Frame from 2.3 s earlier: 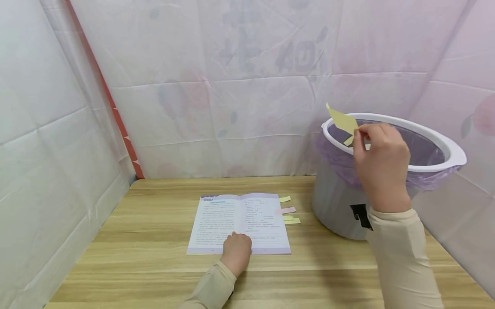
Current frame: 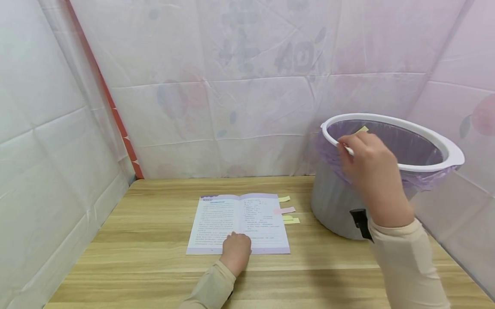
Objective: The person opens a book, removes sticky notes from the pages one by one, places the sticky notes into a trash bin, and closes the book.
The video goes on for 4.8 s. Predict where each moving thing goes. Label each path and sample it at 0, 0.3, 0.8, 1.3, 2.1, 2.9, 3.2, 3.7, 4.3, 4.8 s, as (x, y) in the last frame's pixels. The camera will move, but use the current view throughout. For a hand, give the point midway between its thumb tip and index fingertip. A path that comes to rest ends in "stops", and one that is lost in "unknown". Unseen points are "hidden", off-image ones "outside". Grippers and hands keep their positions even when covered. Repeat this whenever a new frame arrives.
right hand: (354, 143) (330, 152) (308, 170) (297, 185) (291, 204) (292, 212) stops

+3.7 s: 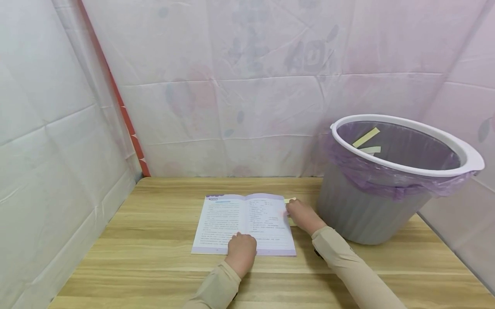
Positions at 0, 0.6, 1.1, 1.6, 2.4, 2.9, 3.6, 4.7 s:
pink sticky strip: (287, 214) (287, 214) (286, 212) (287, 207) (293, 185) (295, 172) (327, 141) (380, 137)
right hand: (297, 217) (297, 217) (297, 214) (303, 209) (308, 192) (310, 178) (348, 142) (405, 139)

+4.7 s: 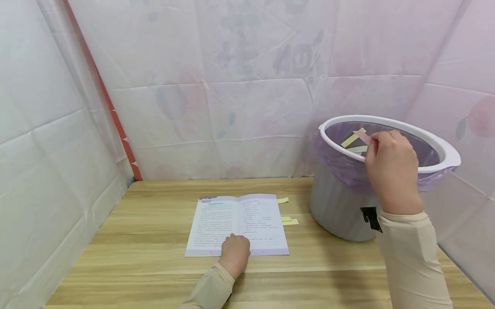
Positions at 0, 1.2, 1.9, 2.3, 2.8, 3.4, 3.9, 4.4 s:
right hand: (387, 139) (344, 148) (296, 182) (288, 201) (289, 215) stops

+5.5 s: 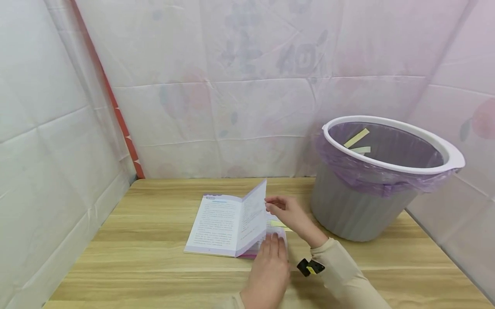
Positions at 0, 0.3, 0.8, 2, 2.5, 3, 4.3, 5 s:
yellow sticky strip: (279, 223) (279, 223) (279, 223) (279, 223) (278, 222) (278, 221) (276, 216) (296, 168)
left hand: (293, 253) (274, 240) (260, 239) (253, 247) (255, 250) stops
right hand: (274, 206) (268, 206) (279, 253) (284, 261) (292, 232) (290, 228) (290, 219) (318, 174)

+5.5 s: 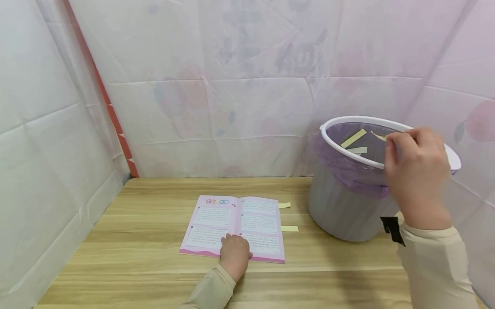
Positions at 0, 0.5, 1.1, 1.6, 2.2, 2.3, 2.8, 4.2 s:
left hand: (253, 253) (253, 253) (253, 253) (253, 253) (254, 255) (254, 255) (254, 258) (219, 211)
right hand: (405, 138) (409, 148) (350, 168) (292, 210) (291, 222) (291, 222) (289, 221) (292, 245)

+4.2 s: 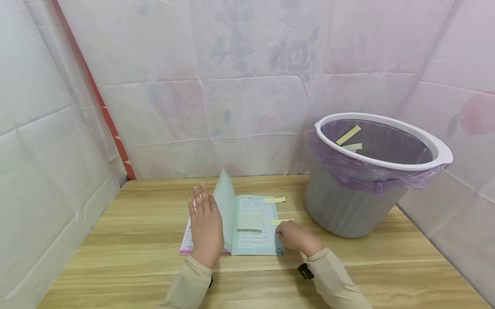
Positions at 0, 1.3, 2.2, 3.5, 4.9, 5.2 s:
pale green square sticky note: (250, 221) (250, 221) (245, 218) (252, 205) (302, 138) (356, 123)
left hand: (216, 211) (240, 254) stops
right hand: (289, 242) (286, 242) (260, 225) (273, 211) (337, 147) (393, 133)

